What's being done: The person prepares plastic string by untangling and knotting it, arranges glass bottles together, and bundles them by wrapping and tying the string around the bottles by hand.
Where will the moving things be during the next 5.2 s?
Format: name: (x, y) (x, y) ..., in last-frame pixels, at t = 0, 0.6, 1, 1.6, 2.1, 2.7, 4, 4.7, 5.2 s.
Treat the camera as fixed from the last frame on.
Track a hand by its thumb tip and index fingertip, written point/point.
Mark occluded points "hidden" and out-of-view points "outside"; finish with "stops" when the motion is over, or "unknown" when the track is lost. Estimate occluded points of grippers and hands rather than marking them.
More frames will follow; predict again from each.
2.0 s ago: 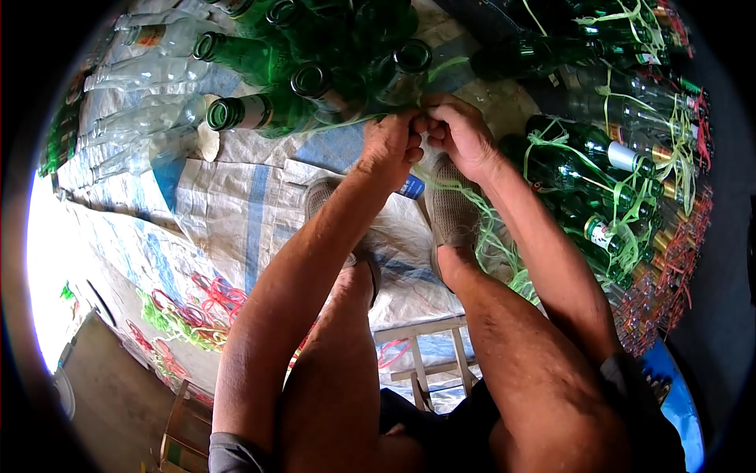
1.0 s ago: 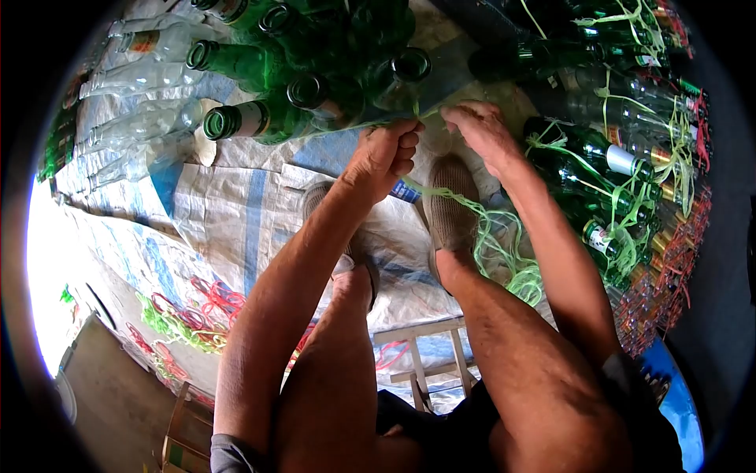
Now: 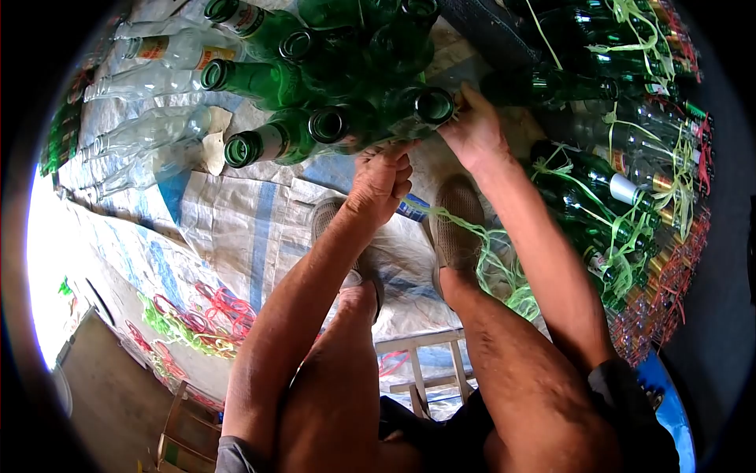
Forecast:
light green plastic string: (423, 140) (422, 207) (421, 208) (423, 206) (442, 210) (436, 207) (435, 155) (418, 147) (417, 152)
left hand: (412, 141)/(414, 142) (407, 144)/(404, 146) (416, 139)/(389, 156) (408, 140)/(403, 143) (412, 139)/(414, 142) (412, 139)/(409, 141) (432, 144)/(435, 156) (429, 146)/(425, 159) (401, 144)/(410, 158)
right hand: (464, 82)/(460, 98) (441, 66)/(445, 75) (447, 71)/(451, 80) (435, 66)/(435, 74) (449, 73)/(453, 82) (437, 67)/(438, 79) (455, 180)/(462, 197) (421, 138)/(418, 136) (421, 138)/(418, 143)

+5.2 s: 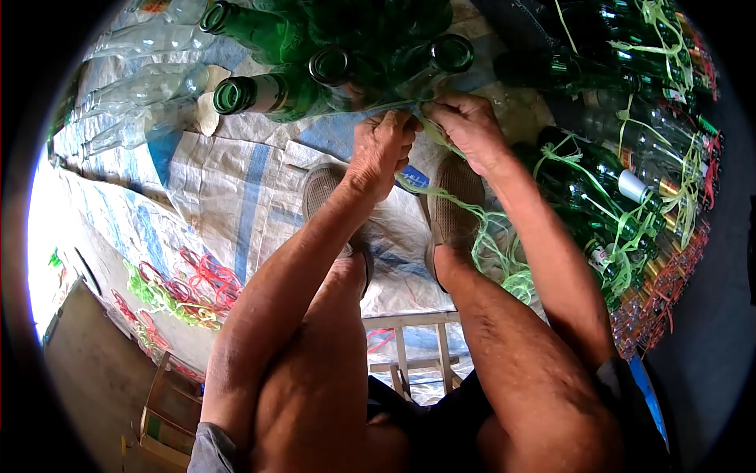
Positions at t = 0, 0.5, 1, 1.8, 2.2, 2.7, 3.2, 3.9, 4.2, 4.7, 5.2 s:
light green plastic string: (423, 121) (424, 122) (416, 118) (412, 116) (419, 117) (430, 113) (433, 118) (433, 120) (434, 120) (433, 119) (433, 108)
left hand: (407, 111)/(415, 126) (414, 113)/(420, 131) (408, 115)/(411, 120) (404, 116)/(409, 114) (410, 113)/(407, 124) (434, 120)/(429, 133) (443, 131)/(443, 135) (450, 139)/(441, 149) (451, 140)/(441, 146) (448, 140)/(444, 146) (424, 124)/(427, 134)
right hand: (428, 108)/(424, 112) (422, 110)/(418, 114) (422, 111)/(416, 112) (425, 111)/(418, 115) (430, 115)/(429, 123) (457, 139)/(458, 145) (456, 146)/(456, 151) (457, 148)/(457, 160) (456, 153)/(459, 167) (457, 147)/(453, 161) (486, 117)/(486, 133)

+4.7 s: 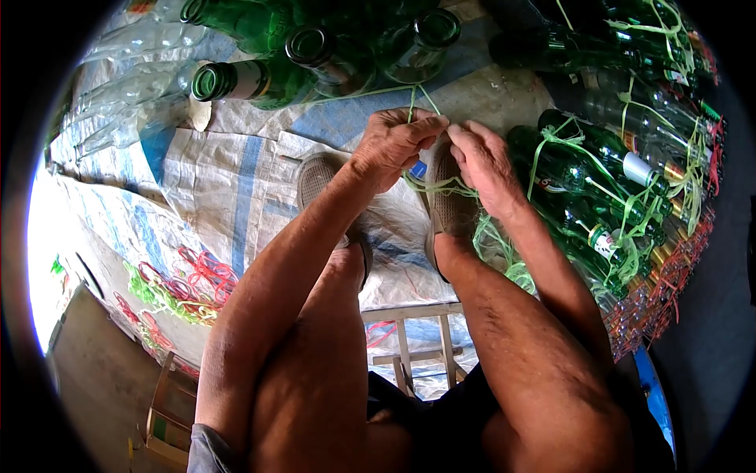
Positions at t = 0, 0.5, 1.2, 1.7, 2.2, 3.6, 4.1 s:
light green plastic string: (428, 102) (427, 90) (409, 91) (418, 88) (420, 94) (405, 95) (409, 96)
left hand: (444, 122)/(440, 128) (418, 106)/(422, 117) (400, 100)/(403, 113) (399, 98)/(412, 102) (417, 101)/(431, 93) (413, 101)/(411, 98) (414, 102)/(413, 101)
right hand: (453, 129)/(450, 145) (483, 98)/(484, 114) (453, 37)/(457, 45) (465, 69)/(467, 73) (450, 111)/(447, 114) (415, 96)/(425, 110) (429, 97)/(439, 113)

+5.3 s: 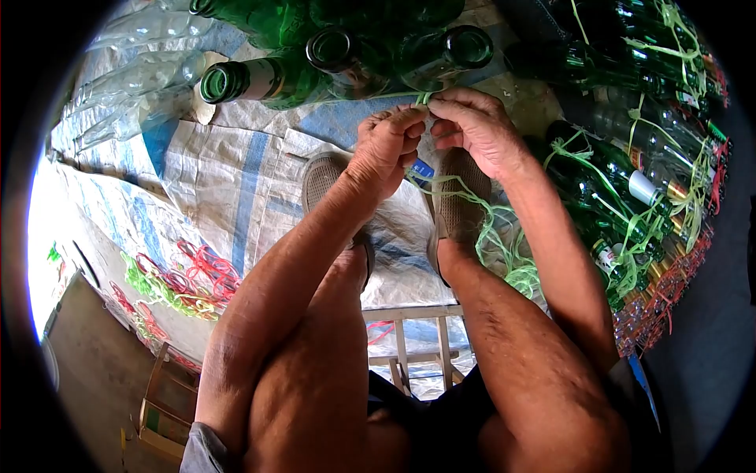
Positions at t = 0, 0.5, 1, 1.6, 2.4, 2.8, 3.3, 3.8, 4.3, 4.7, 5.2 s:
left hand: (422, 108)/(406, 122) (422, 112)/(408, 122) (425, 110)/(408, 118) (427, 110)/(415, 120) (425, 105)/(409, 119) (427, 103)/(410, 118) (424, 110)/(424, 110) (420, 107)/(426, 102) (416, 109)/(425, 102) (422, 106)/(426, 98) (422, 105)/(427, 96)
right hand: (438, 102)/(431, 102) (435, 102)/(431, 107) (439, 100)/(434, 109) (434, 102)/(428, 116) (443, 88)/(443, 97) (443, 87)/(440, 98) (442, 94)/(450, 110) (422, 102)/(428, 112) (422, 106)/(428, 115) (421, 125)/(429, 138) (440, 95)/(441, 102)

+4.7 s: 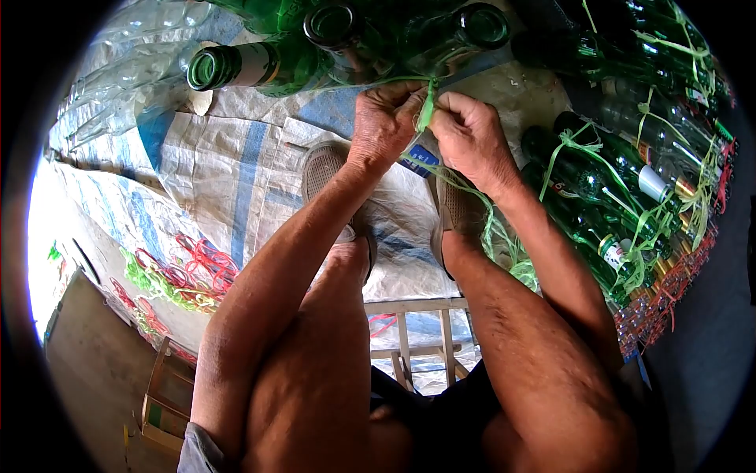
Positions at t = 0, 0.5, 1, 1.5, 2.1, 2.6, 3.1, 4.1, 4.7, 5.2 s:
light green plastic string: (429, 97) (428, 94) (422, 88) (421, 87) (423, 88) (420, 96) (441, 95) (465, 127) (465, 132) (478, 141)
bundle of green glass bottles: (345, 25) (345, 25) (345, 25) (345, 25) (345, 25) (345, 25) (345, 25) outside stops
left hand: (428, 93)/(432, 85) (428, 92)/(433, 83) (435, 91)/(433, 90) (432, 93)/(430, 95) (427, 97)/(428, 104) (439, 117)/(443, 139) (421, 157)/(425, 153) (368, 53)/(348, 3) (367, 63)/(345, 18) (377, 81)/(351, 29)
right hand: (427, 113)/(435, 126) (447, 82)/(448, 89) (448, 76)/(451, 80) (450, 68)/(453, 70) (453, 69)/(456, 71) (433, 97)/(424, 109) (461, 110)/(459, 118) (484, 141)/(495, 132) (485, 114)/(490, 96) (517, 59)/(510, 31)

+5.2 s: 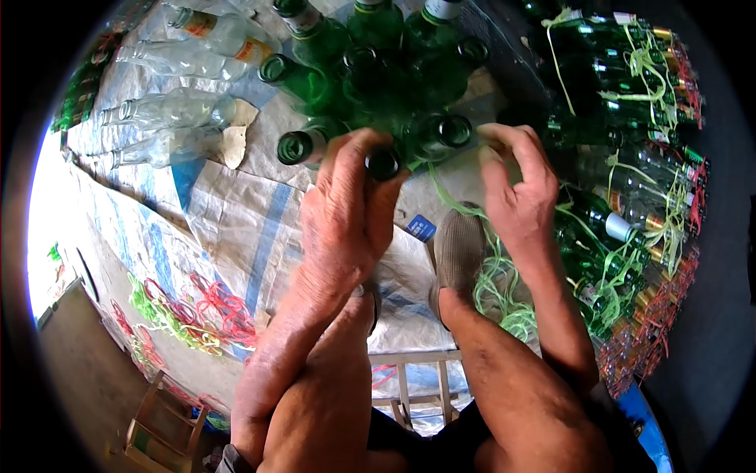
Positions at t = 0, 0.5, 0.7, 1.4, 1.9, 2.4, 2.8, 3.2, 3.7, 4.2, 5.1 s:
bundle of green glass bottles: (372, 89) (367, 82) (368, 79) (363, 78) (363, 80) (365, 82) (359, 81) (360, 83) (370, 79) (374, 83) (360, 78)
green glass bottle: (560, 129) (560, 129) (560, 129) (560, 129) (560, 129) hidden hidden hidden hidden (559, 127) (610, 137)
left hand: (398, 175)/(383, 138) (395, 186)/(382, 143) (394, 185)/(381, 142) (390, 192)/(375, 145) (389, 191)/(377, 144) (390, 190)/(376, 144) (388, 191)/(375, 145) (387, 188)/(374, 147) (388, 186)/(379, 147) (389, 186)/(382, 148) (387, 192)/(374, 148)
right hand: (493, 152)/(487, 132) outside outside outside outside (358, 77)/(353, 27) (361, 59)/(361, 28) (363, 50)/(356, 20) (420, 44)/outside (591, 130)/(603, 127) unknown

